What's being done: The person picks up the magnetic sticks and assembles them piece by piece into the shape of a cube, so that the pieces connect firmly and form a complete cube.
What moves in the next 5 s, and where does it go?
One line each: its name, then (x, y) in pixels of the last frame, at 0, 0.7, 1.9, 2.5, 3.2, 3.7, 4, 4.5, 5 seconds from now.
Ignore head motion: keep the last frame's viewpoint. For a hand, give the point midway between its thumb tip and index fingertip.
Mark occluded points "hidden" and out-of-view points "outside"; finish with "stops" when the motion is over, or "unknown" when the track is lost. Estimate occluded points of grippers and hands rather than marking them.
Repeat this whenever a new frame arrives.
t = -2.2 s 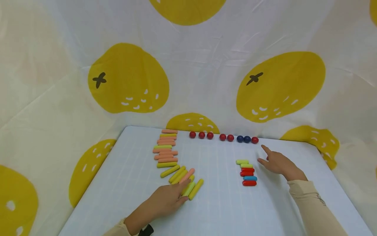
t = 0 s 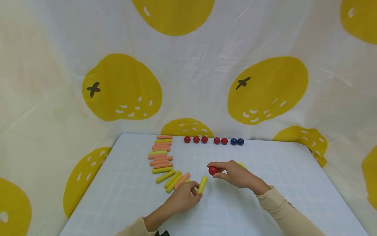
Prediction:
long yellow magnetic stick: (202, 186) (204, 195) (187, 212) (174, 206) (186, 211) (191, 221) (191, 223) stops
red magnetic ball: (213, 170) (208, 176) (186, 191) (171, 186) (185, 189) (193, 199) stops
long lime magnetic stick: (180, 194) (180, 194) hidden (183, 199) (204, 189) (208, 201) stops
left hand: (202, 195) (205, 191) (189, 197) (173, 191) (187, 194) (195, 206) (196, 208) (199, 207) (200, 207)
right hand: (210, 173) (205, 180) (200, 191) (186, 198) (208, 192) (215, 206) (214, 208) (214, 206) (236, 154)

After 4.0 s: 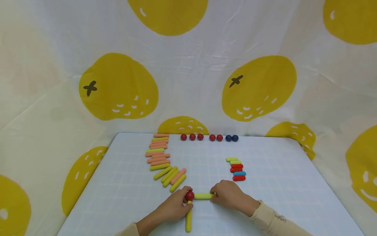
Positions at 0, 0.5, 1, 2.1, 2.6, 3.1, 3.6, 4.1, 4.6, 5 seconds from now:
long yellow magnetic stick: (189, 216) (190, 218) (190, 217) (190, 212) (190, 214) (191, 216) (191, 215) (190, 216) (190, 217) (198, 225)
red magnetic ball: (190, 195) (190, 196) (191, 196) (191, 196) (190, 195) (190, 195) (190, 195) (191, 196) (190, 195) (192, 215)
dark blue magnetic ball: (235, 138) (235, 138) (235, 138) (237, 139) (236, 146) (223, 183) (220, 189) (221, 192) (220, 193) (212, 189)
left hand: (193, 202) (196, 200) (197, 201) (199, 201) (198, 199) (197, 199) (197, 199) (197, 200) (197, 199) (201, 214)
right hand: (211, 201) (210, 199) (231, 150) (237, 141) (236, 149) (222, 187) (218, 194) (218, 197) (218, 198) (211, 195)

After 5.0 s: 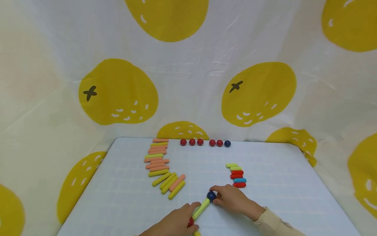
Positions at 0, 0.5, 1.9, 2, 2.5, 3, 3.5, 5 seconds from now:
long yellow magnetic stick: (197, 233) hidden hidden hidden hidden hidden (211, 235) (211, 235)
red magnetic ball: (191, 222) hidden hidden hidden hidden hidden (192, 233) (192, 235)
long lime magnetic stick: (201, 209) (197, 218) (190, 221) (190, 221) (190, 221) (190, 222) (191, 217) (191, 217)
dark blue magnetic ball: (211, 196) (197, 198) (189, 202) (189, 202) (189, 201) (189, 201) (189, 196) (190, 194)
long yellow magnetic stick: (177, 190) (177, 190) (177, 190) (177, 190) (184, 190) (204, 184) (213, 192) (207, 192)
left hand: (200, 222) (200, 218) (193, 208) (193, 208) (193, 208) (193, 206) (193, 200) (194, 199)
right hand: (211, 201) (198, 203) (180, 189) (180, 189) (187, 187) (209, 186) (217, 196) (212, 195)

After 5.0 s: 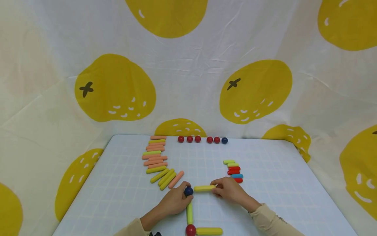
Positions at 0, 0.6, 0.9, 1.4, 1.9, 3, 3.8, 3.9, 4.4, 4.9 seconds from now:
dark blue magnetic ball: (224, 140) (224, 140) (224, 140) (224, 140) (224, 140) (225, 141) (224, 146) (223, 149) (217, 177) (218, 184)
right hand: (210, 192) (210, 195) (210, 197) (210, 200) (226, 154) (225, 143) (222, 148) (222, 152) (215, 182) (215, 189)

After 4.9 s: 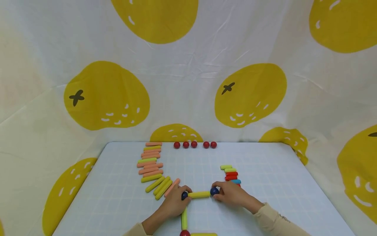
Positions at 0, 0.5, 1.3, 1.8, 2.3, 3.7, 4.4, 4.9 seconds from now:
long yellow magnetic stick: (204, 235) (204, 235) (204, 235) (219, 223) (218, 215) stops
red magnetic ball: (185, 233) (185, 233) outside outside (223, 233) stops
long lime magnetic stick: (184, 218) (184, 218) (184, 220) (195, 233) outside (201, 235) stops
dark blue magnetic ball: (184, 195) (185, 195) (181, 197) (177, 223) outside (182, 235) stops
long yellow magnetic stick: (199, 195) (199, 196) (197, 195) (185, 206) (184, 221) (182, 222) (182, 223) (183, 218)
dark blue magnetic ball: (214, 191) (215, 195) (211, 193) (191, 191) (180, 202) (181, 201) (181, 200) (181, 197)
long pink magnetic stick: (173, 187) (173, 187) (173, 187) (173, 187) (173, 187) (173, 187) (174, 189) (195, 183)
left hand: (192, 198) (192, 199) (187, 201) (180, 228) outside (186, 206) (186, 205) (186, 202)
right hand: (212, 197) (214, 200) outside (220, 221) (215, 210) (188, 188) (179, 187) (201, 186)

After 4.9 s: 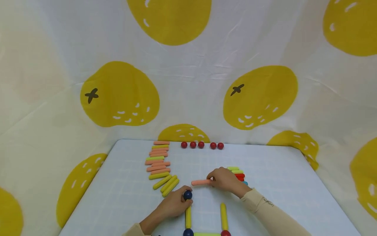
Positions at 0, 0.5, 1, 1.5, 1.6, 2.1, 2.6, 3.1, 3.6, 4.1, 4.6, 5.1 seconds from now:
long pink magnetic stick: (201, 182) (203, 192) (203, 194) (203, 195) (203, 195) (204, 193) stops
red magnetic ball: (220, 146) (220, 146) (220, 146) (220, 146) (220, 146) (220, 146) (220, 146) (220, 146) (220, 149) (221, 158) (219, 185) (218, 190)
right hand: (207, 185) (210, 196) (209, 199) (210, 199) (210, 199) (213, 184) (222, 149) (221, 147) (221, 152) (220, 162) (217, 188) (216, 194)

